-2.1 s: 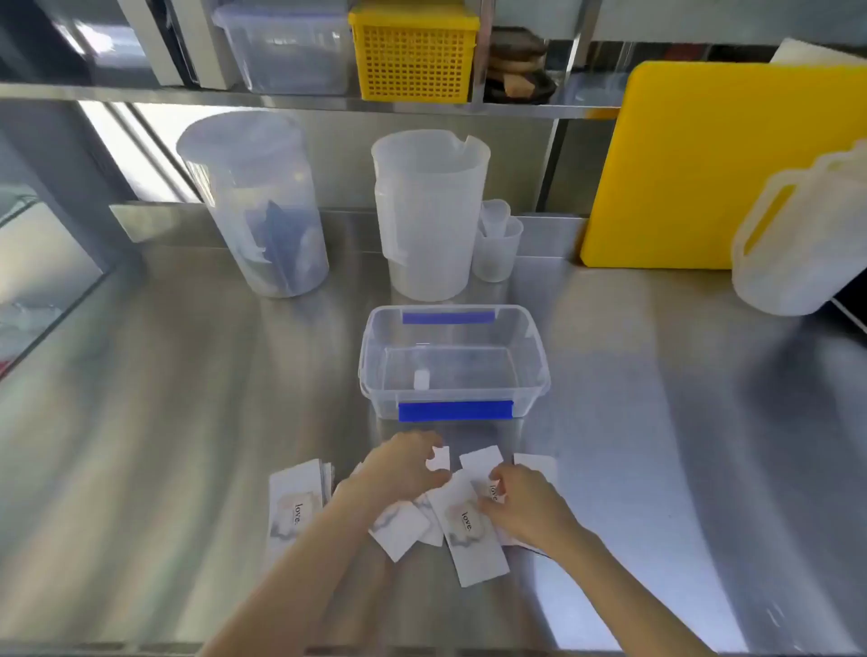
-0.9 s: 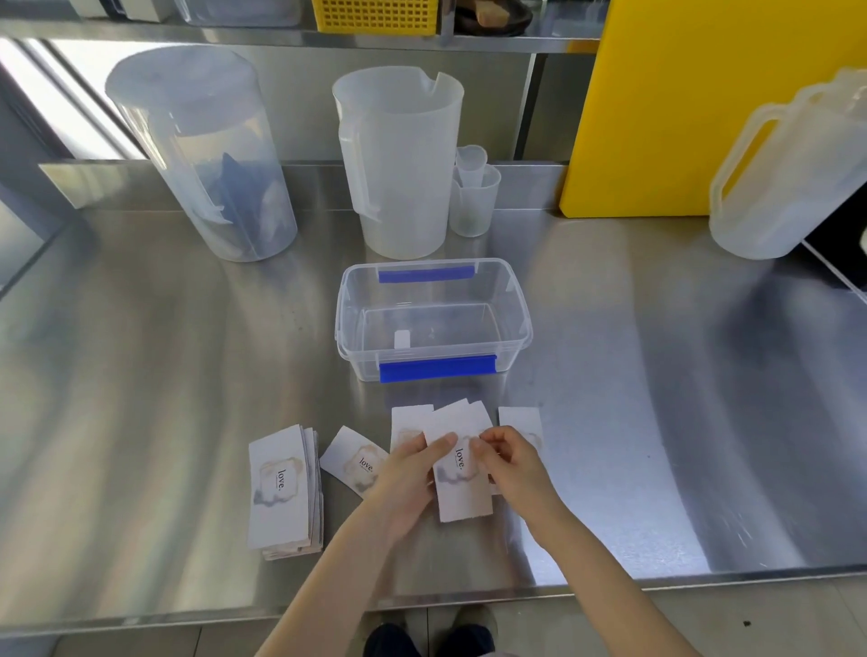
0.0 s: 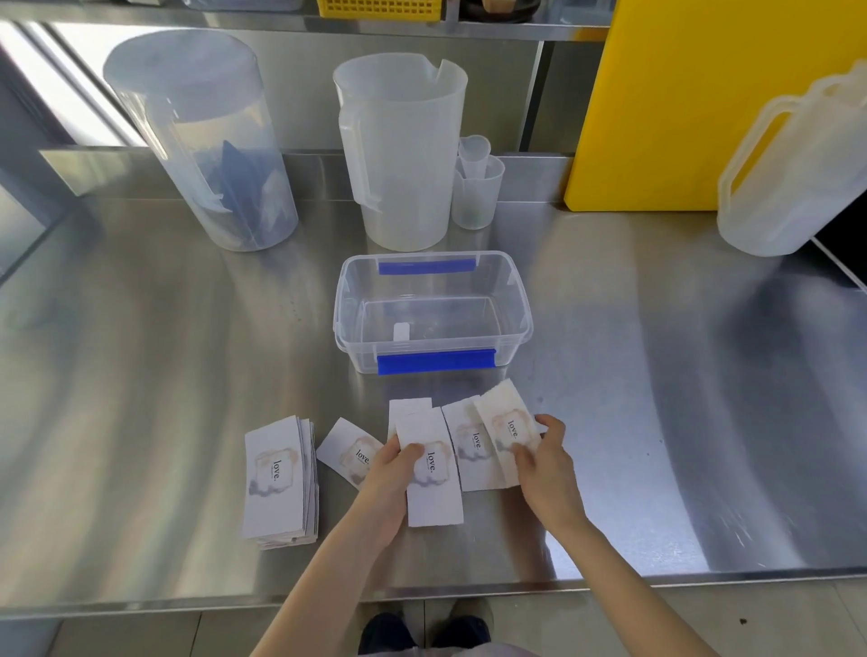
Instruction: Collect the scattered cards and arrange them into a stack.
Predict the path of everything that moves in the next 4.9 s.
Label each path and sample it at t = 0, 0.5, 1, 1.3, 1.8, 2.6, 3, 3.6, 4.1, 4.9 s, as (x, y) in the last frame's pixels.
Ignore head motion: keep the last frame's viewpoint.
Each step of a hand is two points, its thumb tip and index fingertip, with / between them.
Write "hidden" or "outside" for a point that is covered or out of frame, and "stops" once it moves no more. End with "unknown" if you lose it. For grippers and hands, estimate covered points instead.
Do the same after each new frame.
small bunch of white cards: (431, 467) (423, 460) (402, 462) (400, 467) (391, 459) (287, 456) (339, 449) (322, 465) (349, 461) (424, 452)
white 'love' card: (509, 428) (428, 452) hidden hidden hidden hidden hidden hidden hidden hidden
white 'love' card: (473, 443) (473, 443) (465, 447) (441, 426) (391, 463) hidden hidden hidden hidden hidden
white 'love' card: (354, 454) (354, 454) (354, 454) (354, 454) (354, 454) (311, 448) (291, 459) hidden hidden hidden
white 'love' card: (408, 417) (408, 417) (408, 417) (408, 417) (408, 417) (408, 417) (408, 417) (407, 438) (395, 426) hidden
left hand: (421, 447)/(431, 434) (416, 441)/(426, 430) (390, 443)/(398, 427) (390, 447)/(395, 429) (372, 438)/(378, 421) (269, 441)/(277, 422) (321, 431)/(325, 410) (305, 446)/(306, 430) (334, 441)/(340, 418) (397, 454)/(387, 436)
right hand: (512, 440)/(527, 418) (432, 455)/(443, 448) (460, 453)/(499, 434) (444, 431)/(471, 416) (411, 438)/(425, 436) (363, 426)/(373, 422) (366, 420)/(367, 428) (388, 441)/(437, 409) (389, 418)/(392, 413) (444, 458)/(433, 430)

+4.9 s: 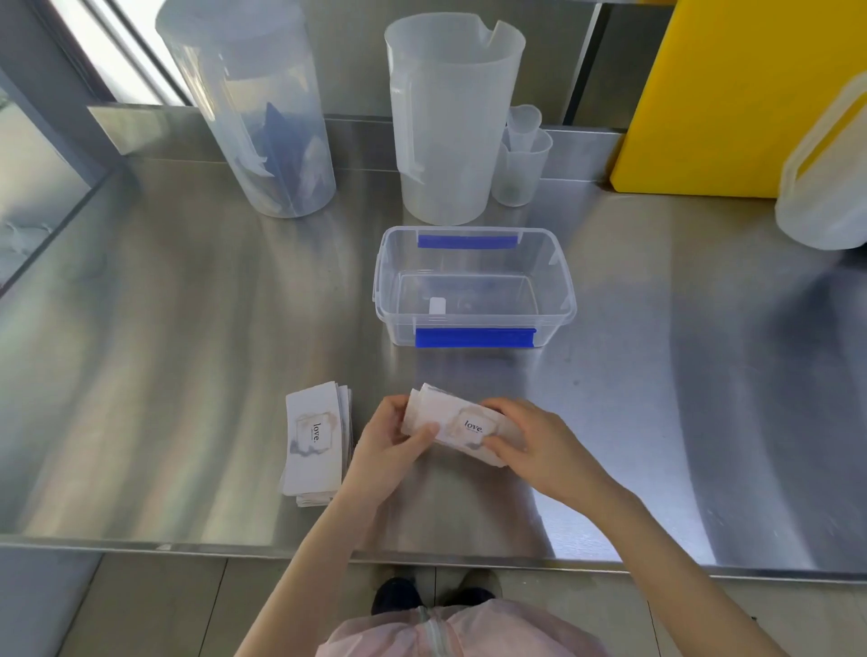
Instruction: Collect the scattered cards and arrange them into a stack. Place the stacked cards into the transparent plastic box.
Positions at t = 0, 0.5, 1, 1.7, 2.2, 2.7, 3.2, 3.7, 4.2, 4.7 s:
thick stack of white cards: (316, 440) (316, 440) (316, 440) (316, 440) (316, 440) (325, 440) (331, 441) (348, 435) (430, 428) (444, 441)
small bunch of white cards: (462, 425) (473, 446) (471, 441) (445, 410) (321, 426) hidden hidden hidden hidden hidden
left hand: (436, 425)/(426, 407) (450, 454)/(435, 434) (440, 451)/(429, 431) (401, 405)/(399, 385) (307, 391)/(302, 373) (313, 409)/(291, 405) (330, 416)/(336, 439) (347, 407)/(352, 411) (427, 467)/(402, 402) (432, 476)/(402, 398)
right hand: (482, 433)/(472, 405) (490, 454)/(506, 403) (491, 453)/(501, 424) (468, 414)/(476, 408) (336, 438)/(354, 442) (326, 447)/(366, 419) (337, 460)/(339, 439) (347, 450)/(353, 418) (440, 468)/(418, 379) (454, 418)/(474, 353)

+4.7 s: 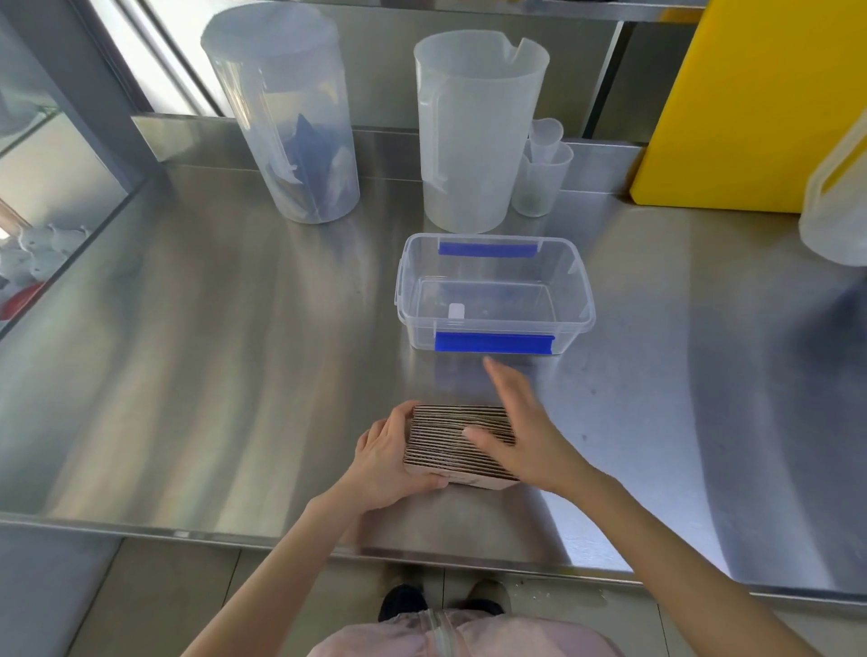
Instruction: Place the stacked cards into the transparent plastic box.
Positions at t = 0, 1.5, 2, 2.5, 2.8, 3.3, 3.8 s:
thick stack of white cards: (461, 443) (473, 445) (461, 402) (456, 294) (468, 226) (432, 229) (416, 222)
left hand: (449, 477)/(420, 400) (457, 482)/(432, 414) (446, 422)/(420, 382) (450, 329)/(442, 303) (408, 259)/(422, 257) (404, 270)/(405, 263) (401, 268)/(402, 260)
right hand: (473, 419)/(493, 357) (480, 495)/(496, 420) (487, 420)/(492, 363) (451, 349)/(455, 298) (469, 281)/(472, 262) (429, 285)/(442, 296) (416, 289)/(417, 297)

